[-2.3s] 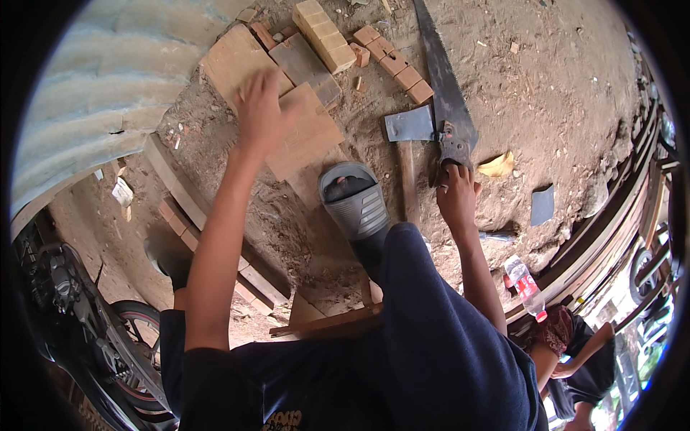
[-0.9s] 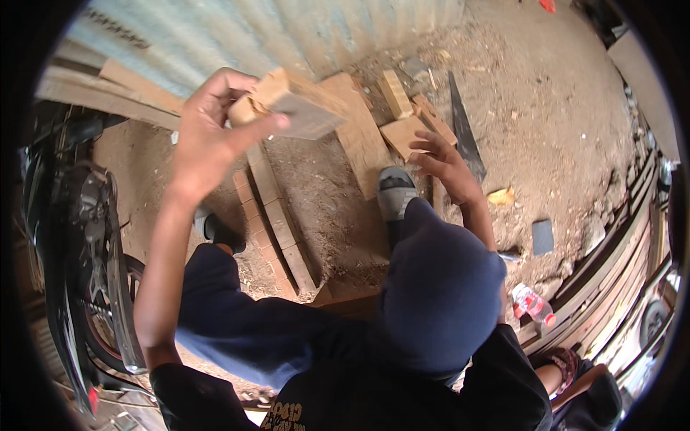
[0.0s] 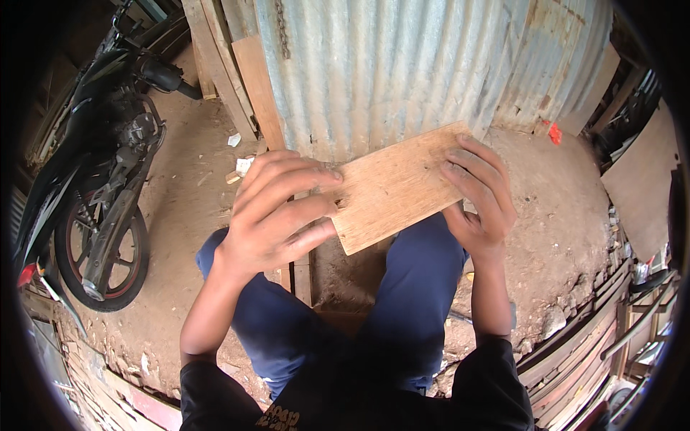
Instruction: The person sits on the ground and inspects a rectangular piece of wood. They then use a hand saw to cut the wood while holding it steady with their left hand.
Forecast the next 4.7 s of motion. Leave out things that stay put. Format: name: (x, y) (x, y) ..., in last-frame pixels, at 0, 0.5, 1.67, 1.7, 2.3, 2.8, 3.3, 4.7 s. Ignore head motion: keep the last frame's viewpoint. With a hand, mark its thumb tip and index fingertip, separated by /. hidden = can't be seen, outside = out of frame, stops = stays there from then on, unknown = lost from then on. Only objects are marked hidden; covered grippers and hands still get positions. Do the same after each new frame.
small rectangular wood piece with one dark face: (399, 186) (393, 167) (382, 195) (375, 196) (290, 182) (301, 161) (330, 206) (442, 220)
long wide wooden plank: (395, 195) (395, 195) (395, 195) (395, 195) (383, 208) (360, 216) (365, 238) (364, 241)
left hand: (339, 225)/(328, 200) (390, 184)/(369, 125) (388, 170)/(376, 166) (378, 172)/(366, 169) (282, 164)/(275, 169) (286, 140)/(281, 144) (324, 184)/(317, 188) (336, 273)/(341, 233)
right hand: (448, 188)/(440, 164) (415, 193)/(410, 175) (430, 247)/(432, 239) (421, 245)/(425, 237) (363, 199)/(392, 181) (353, 238)/(346, 210) (360, 266)/(338, 241) (433, 230)/(451, 218)

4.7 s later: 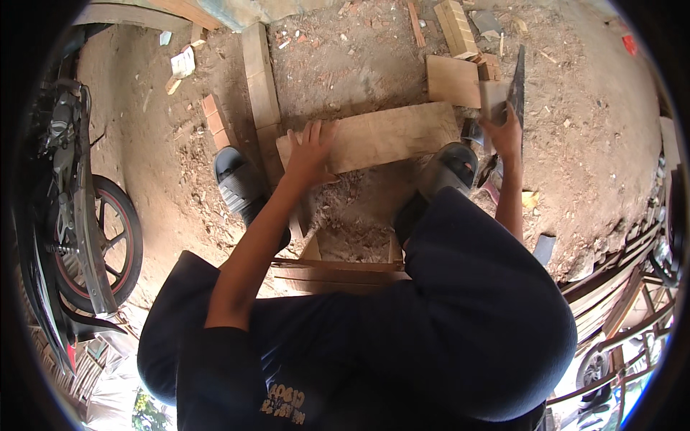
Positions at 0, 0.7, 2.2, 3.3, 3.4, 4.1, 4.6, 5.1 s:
small rectangular wood piece with one dark face: (495, 102) (486, 133) (386, 123) (407, 122) (408, 121) (401, 114) stops
long wide wooden plank: (370, 139) (361, 140) (330, 131) (316, 131) stops
hand saw: (519, 86) (519, 86) (519, 86) (513, 131) (513, 132) (423, 138) (426, 140) (428, 153)
left hand: (335, 180)/(335, 123) (326, 170)/(325, 113) (340, 150)/(335, 95) (398, 144)/(383, 100) (400, 142)/(386, 99) (404, 121)/(395, 101) (409, 117)/(390, 99) (409, 118)/(391, 102)
right hand: (480, 118)/(508, 103) (474, 148)/(499, 133) (423, 130)/(432, 100) (487, 192)/(497, 176) (488, 187)/(495, 175) (432, 197)/(429, 207) (430, 204)/(428, 216) (431, 219)/(431, 231)

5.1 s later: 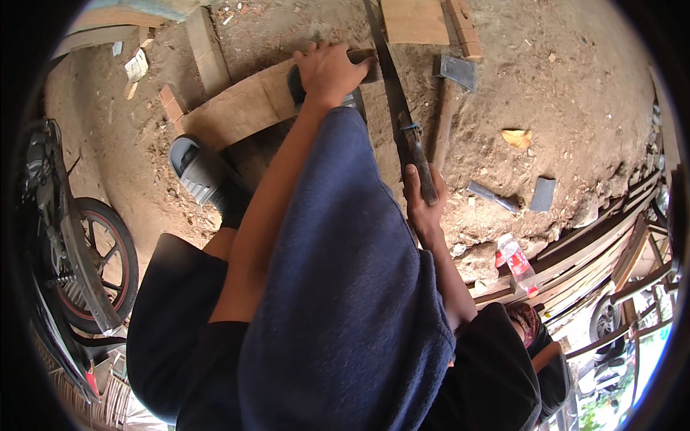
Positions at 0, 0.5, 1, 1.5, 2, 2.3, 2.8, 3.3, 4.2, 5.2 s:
hand saw: (396, 97) (397, 100) (402, 110) (399, 101) (395, 86) (394, 83) (395, 85) (401, 99) (396, 89) (395, 87)
left hand: (367, 63)/(346, 51) (370, 62)/(344, 50) (369, 61)/(344, 47) (367, 61)/(340, 46) (366, 61)/(339, 45) (364, 61)/(339, 47) (366, 60)/(338, 44) (367, 61)/(342, 48) (357, 82)/(341, 49) (357, 82)/(342, 49)
right hand: (408, 167)/(411, 181) (405, 174)/(408, 185) (404, 171)/(407, 184) (400, 169)/(401, 171) (396, 153)/(395, 153) (395, 152)/(395, 155) (393, 151)/(393, 154) (399, 163)/(398, 161) (394, 154)/(394, 157) (395, 148)/(394, 149)

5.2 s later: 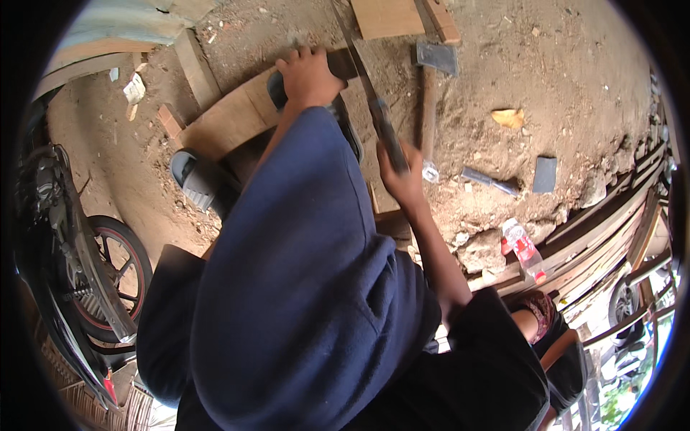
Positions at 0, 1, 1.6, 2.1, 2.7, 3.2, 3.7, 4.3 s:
hand saw: (365, 80) (381, 97) (367, 69) (363, 60) (374, 96) (388, 111) (386, 105) (368, 57)
left hand: (338, 81)/(321, 51) (337, 70)/(328, 55) (342, 74)/(330, 54) (342, 77)/(323, 51) (337, 74)/(316, 44) (344, 70)/(322, 36) stops
right hand: (378, 140)/(378, 142) (395, 149)/(395, 152) (386, 124)/(387, 126) (383, 119)/(384, 124) (386, 151)/(391, 160) (407, 165)/(405, 159) (401, 160)/(400, 164) (387, 116)/(389, 126)

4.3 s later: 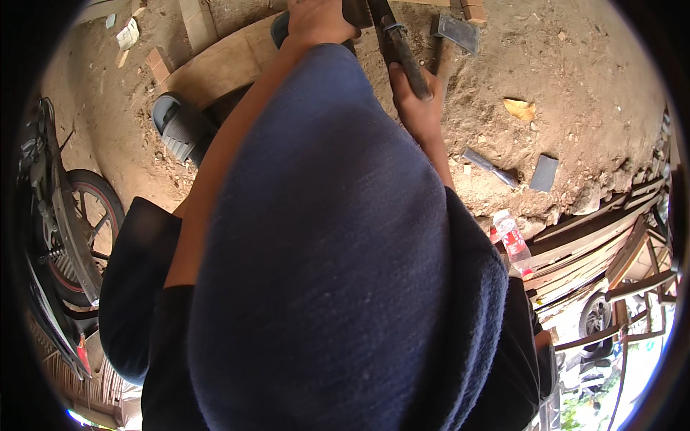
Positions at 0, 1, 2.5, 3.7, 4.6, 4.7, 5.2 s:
hand saw: (383, 16) (390, 61) (380, 43) (398, 74) (393, 64) (395, 70) (388, 57)
left hand: (350, 32)/outside (347, 28)/outside (353, 31)/(340, 8) (351, 31)/(336, 4) stops
right hand: (394, 79)/(394, 91) (401, 117)/(399, 119) (388, 94)/(387, 95) (402, 132)/(401, 128) (400, 121)/(400, 110) (401, 126)/(400, 115) (393, 107)/(390, 104)

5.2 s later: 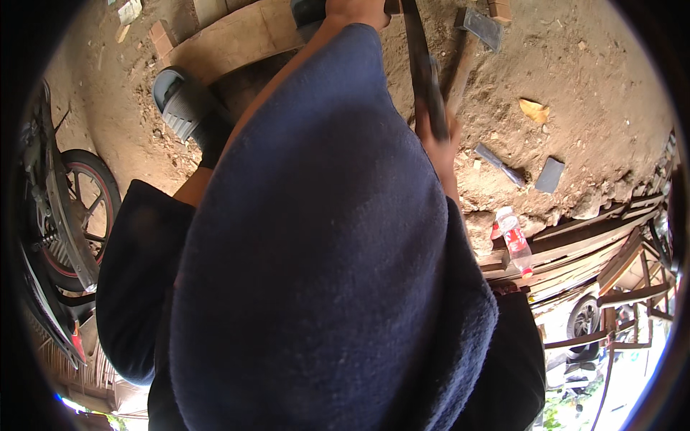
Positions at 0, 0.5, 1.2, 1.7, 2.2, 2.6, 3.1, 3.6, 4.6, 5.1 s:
hand saw: (418, 45) (422, 42) (433, 65) (439, 87) (437, 92) (438, 94) (438, 99) (433, 85) (415, 40) (420, 36)
right hand: (418, 96)/(414, 92) (424, 90)/(424, 89) (441, 134)/(440, 132) (444, 153)/(441, 157) (443, 178)/(440, 167) (439, 171)/(437, 164) (438, 173)/(433, 167) (433, 151)/(430, 145) (415, 89)/(414, 88) (418, 83)/(414, 91)

